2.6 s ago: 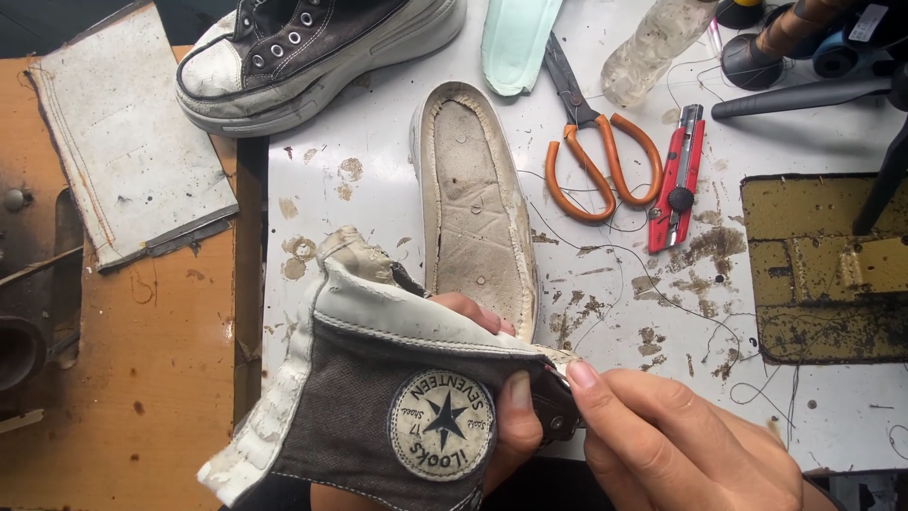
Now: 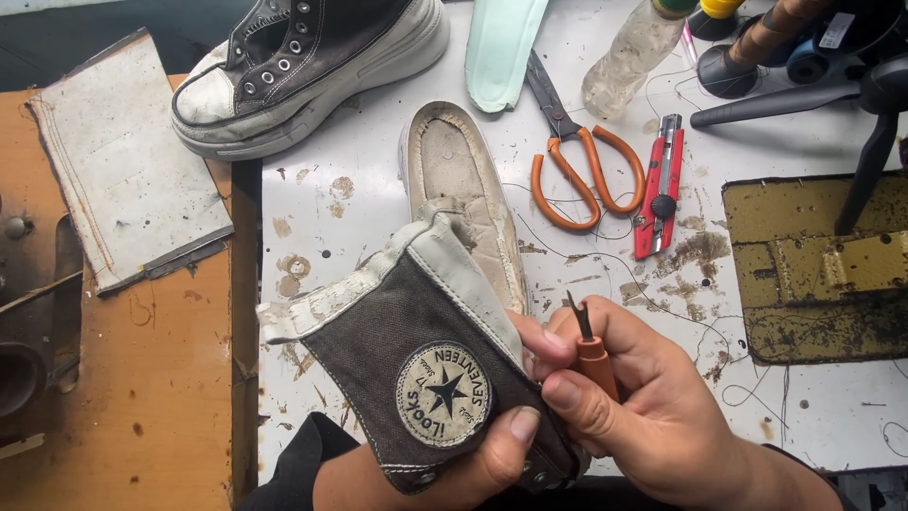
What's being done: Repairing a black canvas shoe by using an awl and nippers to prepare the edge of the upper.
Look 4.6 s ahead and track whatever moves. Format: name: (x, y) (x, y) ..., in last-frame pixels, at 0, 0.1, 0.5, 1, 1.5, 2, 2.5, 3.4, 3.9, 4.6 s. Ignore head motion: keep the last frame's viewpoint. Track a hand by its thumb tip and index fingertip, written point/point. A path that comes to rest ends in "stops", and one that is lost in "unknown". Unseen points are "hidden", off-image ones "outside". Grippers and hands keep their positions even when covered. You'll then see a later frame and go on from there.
black canvas shoe upper without sole: (426, 362) (425, 361) (426, 369) (438, 377) (376, 393) (374, 387) (412, 336) (443, 312) (482, 312) (494, 332)
orange-handled awl: (594, 362) (606, 369) (595, 387) (641, 414) (616, 362) (593, 315) stops
red utility knife: (660, 189) (660, 189) (660, 189) (660, 189) (660, 189) (660, 189) (737, 150) (490, 337) (567, 384) (600, 414)
right hand: (556, 388)/(565, 373) (562, 403)/(562, 378) (563, 408)/(572, 412) (615, 446)/(570, 439) (585, 475)/(565, 426) (615, 233)/(614, 232) (709, 201)/(723, 183) (533, 328)/(537, 297) (574, 280)/(549, 264) (583, 291)/(603, 331)

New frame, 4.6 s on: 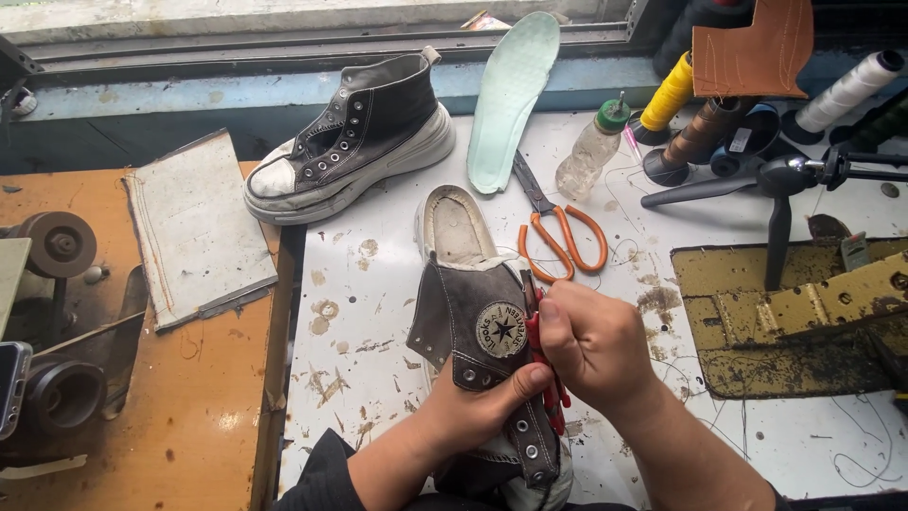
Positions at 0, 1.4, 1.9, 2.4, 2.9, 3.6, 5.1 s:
black canvas shoe upper without sole: (485, 348) (471, 347) (450, 326) (457, 322) (446, 346) (443, 341) (430, 353)
red utility knife: (541, 348) (514, 326) (549, 319) (569, 321) (598, 307) (578, 306) (544, 287)
left hand: (541, 368)/(548, 328) (509, 350)/(520, 344) (482, 336)/(471, 291) (497, 339)/(487, 296) (503, 358)/(500, 331) (510, 360)/(512, 339) (500, 371)/(506, 350)
right hand: (547, 308)/(567, 345) (532, 315)/(509, 303) (508, 375)/(559, 348) (520, 355)/(574, 350) (542, 360)/(600, 342) (535, 374)/(585, 352) (538, 371)/(563, 342)

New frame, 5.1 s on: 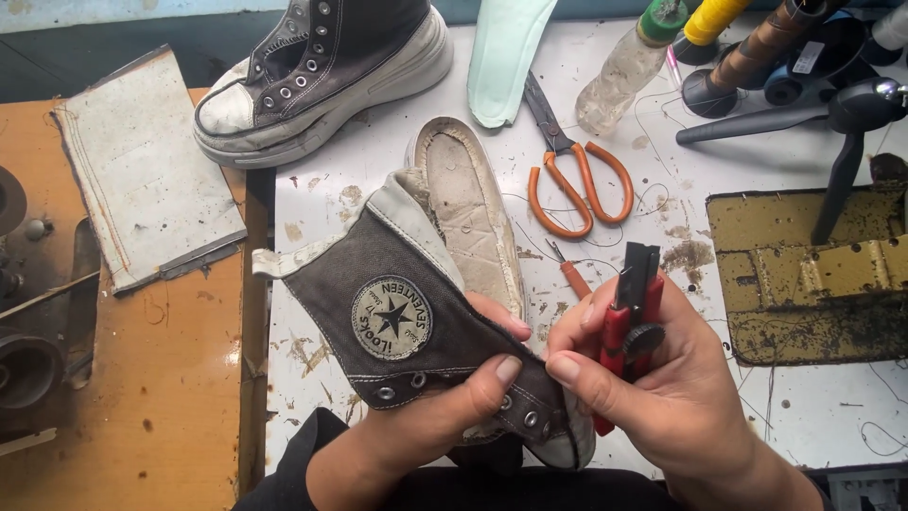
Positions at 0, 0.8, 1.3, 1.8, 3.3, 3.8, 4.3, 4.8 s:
black canvas shoe upper without sole: (426, 338) (413, 330) (350, 342) (346, 356) (429, 310) (491, 252) (466, 269) (466, 263)
red utility knife: (629, 329) (641, 348) (579, 359) (577, 360) (577, 328) (607, 269) (577, 294) (572, 291)
left hand: (513, 360)/(519, 332) (511, 353)/(506, 339) (479, 331)/(468, 317) (480, 333)/(473, 325) (531, 346)/(512, 273) (499, 302)/(442, 246) (519, 323)/(530, 322) (508, 321)/(506, 297)
right hand: (560, 361)/(594, 328) (647, 381)/(655, 306) (567, 382)/(532, 357) (571, 367)/(525, 363) (540, 341)/(560, 337) (566, 274)/(568, 273) (540, 310)/(545, 307) (532, 305)/(540, 309)

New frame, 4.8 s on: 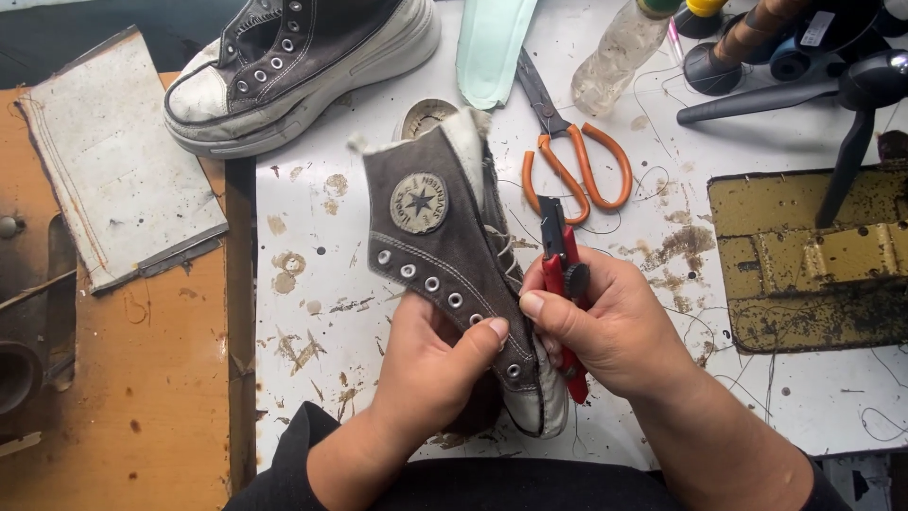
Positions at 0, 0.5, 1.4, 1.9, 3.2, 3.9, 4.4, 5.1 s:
black canvas shoe upper without sole: (454, 255) (452, 259) (385, 258) (381, 263) (373, 253) (375, 247) (366, 252) (363, 252)
red utility knife: (565, 284) (569, 284) (523, 305) (517, 304) (505, 309) (523, 315) (498, 308) (499, 312)
left hand: (499, 316)/(496, 291) (506, 307)/(531, 297) (450, 281)/(454, 292) (452, 277)/(448, 271) (458, 274)/(442, 253) (446, 266)/(445, 258) (445, 268)/(446, 264) (442, 266)/(446, 266)
right hand: (524, 299)/(532, 303) (529, 301)/(533, 307) (549, 341)/(540, 303) (543, 338)/(529, 300) (537, 355)/(512, 299) (549, 364)/(532, 305) (530, 350)/(508, 299) (531, 354)/(508, 302)

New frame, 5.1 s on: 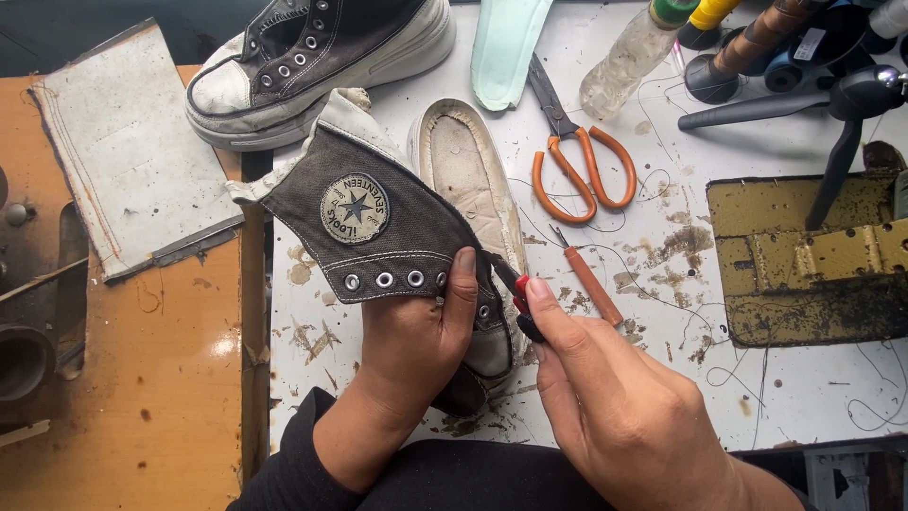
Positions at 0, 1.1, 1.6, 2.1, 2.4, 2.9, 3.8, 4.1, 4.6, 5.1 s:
black canvas shoe upper without sole: (390, 241) (429, 244) (461, 253) (413, 278) (405, 288) (405, 290) (409, 271) (405, 279) (398, 288) (396, 288)
red utility knife: (524, 298) (552, 226) (568, 227) (621, 342) (603, 350) (591, 344) (580, 341) (564, 334) stops
left hand: (466, 256)/(468, 256) (506, 296)/(526, 270) (527, 306)/(535, 254) (515, 308)/(509, 276) (507, 299)/(499, 249) (506, 301)/(497, 244) (499, 286)/(482, 263) (499, 294)/(490, 276) (484, 311)/(497, 281) (484, 309)/(496, 281)
right hand: (552, 339)/(534, 288) (532, 288)/(524, 297) (559, 300)/(552, 320) (602, 362)/(601, 320) (607, 363)/(586, 335) (593, 355)/(573, 329) (612, 375)/(588, 322) (597, 359)/(573, 319) (586, 356)/(569, 318) (583, 353)/(566, 318)

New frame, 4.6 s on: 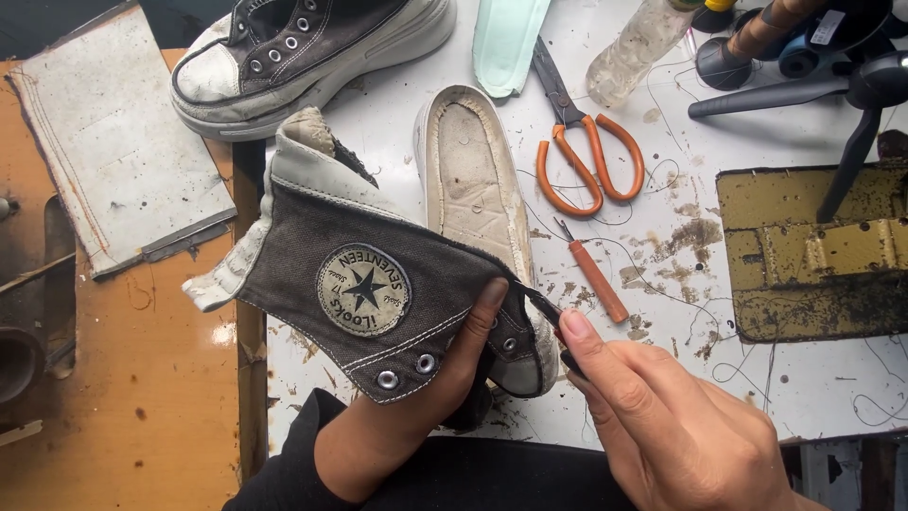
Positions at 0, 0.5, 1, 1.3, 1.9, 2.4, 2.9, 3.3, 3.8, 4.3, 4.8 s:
black canvas shoe upper without sole: (397, 284) (395, 284) (402, 279) (442, 256) (445, 257) (473, 248) (474, 260) (480, 265) (478, 266) (443, 262) (433, 282)
red utility knife: (567, 336) (567, 336) (575, 334) (680, 279) (582, 266) (619, 283) (594, 305) (602, 282) (600, 281) (632, 187) (606, 204)
left hand: (486, 307)/(500, 277) (486, 305)/(499, 277) (495, 308)/(500, 274) (510, 282)/(509, 242) (476, 283)/(447, 268) (521, 299)/(523, 317) (540, 307)/(544, 306) (548, 316)/(545, 323) (533, 314)/(541, 306) (487, 290)/(478, 246) (491, 300)/(494, 281)
right hand: (594, 357)/(578, 320) (591, 354)/(575, 319) (611, 381)/(580, 313) (606, 324)/(632, 267) (521, 324)/(546, 282) (544, 344)/(571, 286) (544, 334)/(573, 314) (563, 318)/(568, 310) (563, 315)/(566, 317) (595, 221)/(616, 200) (585, 238)/(618, 202)

